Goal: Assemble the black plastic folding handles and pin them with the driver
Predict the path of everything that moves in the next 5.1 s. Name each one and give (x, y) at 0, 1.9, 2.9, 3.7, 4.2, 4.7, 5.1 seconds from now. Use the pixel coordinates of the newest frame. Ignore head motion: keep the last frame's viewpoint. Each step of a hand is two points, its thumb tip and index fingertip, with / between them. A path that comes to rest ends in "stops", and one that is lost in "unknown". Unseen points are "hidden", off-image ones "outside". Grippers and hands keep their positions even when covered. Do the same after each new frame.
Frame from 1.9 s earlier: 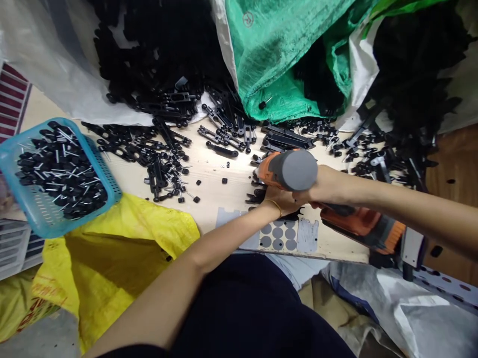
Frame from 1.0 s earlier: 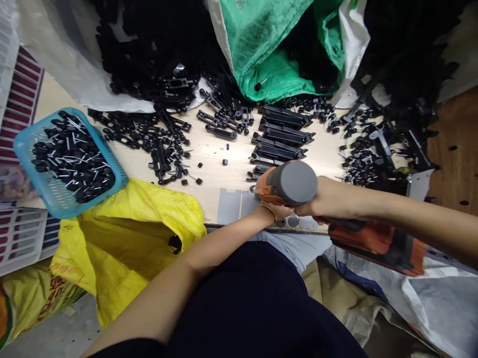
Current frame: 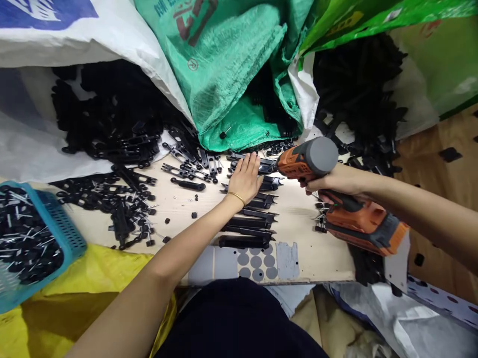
orange cordless driver: (340, 194) (349, 292) (323, 304) (385, 323) (424, 335) (419, 328) (420, 322)
small bunch of black folding handles: (248, 231) (248, 231) (248, 231) (235, 229) (240, 229) (237, 227) (247, 235)
left hand: (263, 175)/(259, 156) (255, 211)/(256, 189) (249, 232)/(257, 213) (261, 240)/(260, 237) (258, 243)/(260, 238) (254, 243)/(258, 239) (241, 247)/(243, 239)
right hand: (307, 191)/(305, 184) (304, 269)/(295, 251) (294, 284)/(288, 273) unknown

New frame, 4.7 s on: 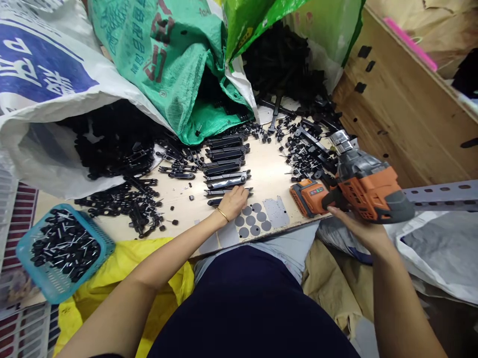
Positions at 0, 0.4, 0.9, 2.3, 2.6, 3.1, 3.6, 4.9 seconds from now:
small bunch of black folding handles: (229, 198) (237, 199) (227, 240) (232, 208) (227, 200) (215, 188) (212, 191) (207, 210)
large bunch of black folding handles: (226, 162) (226, 162) (226, 162) (226, 162) (226, 162) (226, 162) (226, 160) (234, 201)
left hand: (243, 202)/(246, 198) (233, 208)/(234, 201) (234, 238)/(243, 242) (241, 222)/(239, 209) (232, 213)/(225, 193) (224, 184)/(226, 185) (220, 186)/(220, 184) (217, 220)/(208, 197)
right hand: (335, 209)/(337, 200) (252, 207)/(254, 198) (253, 226)/(250, 224) (243, 201)/(253, 212) (239, 191)/(248, 206) (238, 151)/(237, 151) (228, 145)/(229, 142) (234, 209)/(234, 184)

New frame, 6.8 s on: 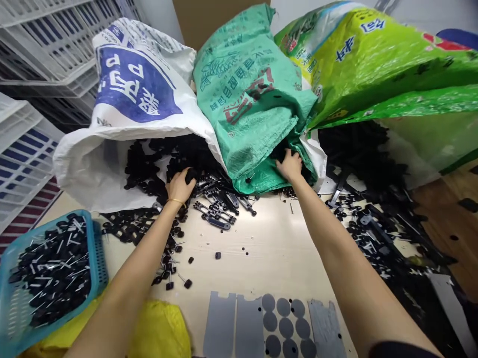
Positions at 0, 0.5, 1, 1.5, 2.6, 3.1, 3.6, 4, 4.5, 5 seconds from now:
black plastic handle shell: hidden hidden hidden hidden (287, 291) (285, 286) (288, 306) (268, 299) (268, 304) (268, 305)
black plastic link arm: hidden hidden hidden hidden (248, 281) (250, 286) (249, 289) (255, 291) (255, 292) (258, 294)
handful of black link arms: (188, 176) (208, 191) (206, 194) (211, 202) (207, 212) stops
left hand: (192, 178)/(189, 168) (217, 201)/(218, 187) (216, 202)/(216, 189) (216, 206)/(217, 194) (250, 287)/(250, 273) (255, 288)/(252, 279) (256, 289)/(252, 278) (258, 291)/(257, 277) (257, 296)/(257, 281) (257, 296)/(257, 280)

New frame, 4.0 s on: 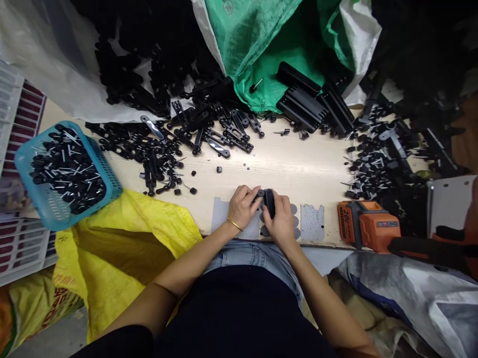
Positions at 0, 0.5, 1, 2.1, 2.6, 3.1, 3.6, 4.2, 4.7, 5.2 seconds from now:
black plastic handle shell: (270, 203) (269, 205) (269, 206) (267, 207) (272, 205) (281, 208) (275, 192) (276, 186) (273, 206) (273, 225)
black plastic link arm: (258, 196) (258, 197) (260, 198) (260, 201) (261, 207) (261, 213) (262, 219) (262, 216) (272, 247) (277, 270)
black forked plastic arm: hidden hidden hidden hidden hidden hidden hidden (306, 193) (318, 184) (310, 191)
left hand: (260, 196)/(261, 187) (259, 200)/(261, 190) (260, 199)/(261, 190) (262, 198)/(269, 191) (254, 198)/(263, 177) (271, 205)/(282, 198) (268, 195)/(276, 187) (271, 192)/(277, 179) (275, 215)/(277, 201) (266, 237)/(270, 218)
right hand: (266, 205)/(270, 188) (265, 208)/(268, 189) (267, 208)/(268, 188) (264, 212)/(268, 190) (353, 216)/(345, 204) (359, 172)/(351, 167) (428, 134)/(428, 129) (312, 204)/(310, 195) (300, 189)/(304, 193) (292, 197)/(294, 201)

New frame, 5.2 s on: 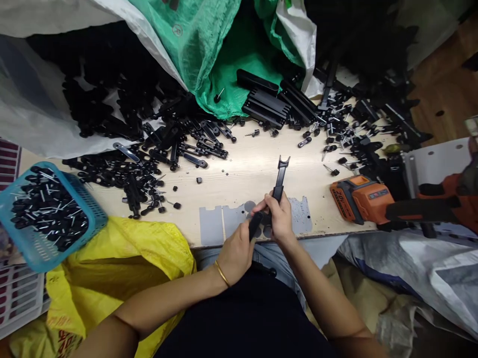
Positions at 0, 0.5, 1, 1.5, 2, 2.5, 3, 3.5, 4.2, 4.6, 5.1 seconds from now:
black plastic handle shell: (255, 224) (257, 222) (247, 202) (253, 198) (259, 197) (249, 193) stops
black plastic link arm: (263, 268) (257, 261) (225, 225) (224, 219) (224, 213) (225, 206) stops
black forked plastic arm: (279, 184) (280, 182) (284, 192) (284, 187) (278, 200) (278, 200) (278, 200) (278, 200) (286, 201) (289, 205) (291, 203)
black-headed metal pin: hidden hidden hidden (273, 130) (261, 128) (283, 156) (273, 162) (273, 191) hidden hidden hidden
left hand: (252, 237)/(253, 217) (250, 235)/(256, 217) (235, 203)/(245, 196) (251, 202)/(251, 192) (259, 199)/(264, 184) (157, 176)/(150, 168) (192, 159)/(175, 150) (210, 185)/(215, 180) (220, 182)/(212, 179) (219, 186)/(213, 183) (221, 189)/(217, 187)
right hand: (266, 193)/(271, 197) (266, 194)/(270, 198) (273, 202)/(274, 214) (259, 204)/(253, 192) (266, 132)/(262, 128) (284, 161)/(286, 157) (276, 167)/(278, 162) (281, 191)/(276, 189) (267, 199)/(266, 201) (269, 209)/(264, 195) (272, 209)/(265, 194)

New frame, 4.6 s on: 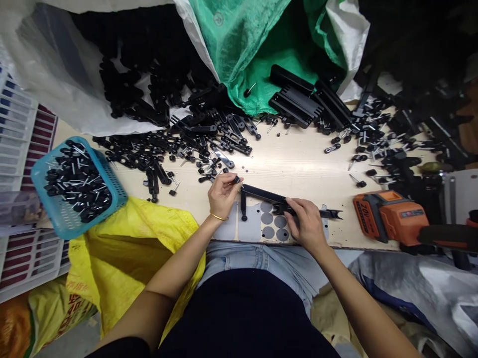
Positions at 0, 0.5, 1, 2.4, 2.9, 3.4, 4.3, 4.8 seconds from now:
black plastic handle shell: (265, 195) (265, 196) (266, 197) (261, 192) (279, 200) (271, 209) (260, 242) (269, 206)
black plastic link arm: (243, 204) (244, 205) (247, 208) hidden hidden (236, 197) hidden hidden
black forked plastic arm: (312, 213) (314, 211) (317, 206) (304, 209) (323, 219) (319, 223) (287, 248) (296, 194)
left hand: (240, 184)/(235, 179) (242, 186)/(238, 184) (236, 201)/(247, 194) (257, 207)/(241, 184) (273, 218)/(276, 185) (266, 210)/(276, 194) (277, 283)/(276, 214) (290, 220)/(279, 178)
right hand: (287, 213)/(284, 198) (289, 214)/(285, 198) (291, 214)/(287, 198) (261, 198)/(247, 182) (294, 219)/(298, 199) (285, 219)/(281, 199) (272, 270)/(285, 266) (276, 176)/(271, 162)

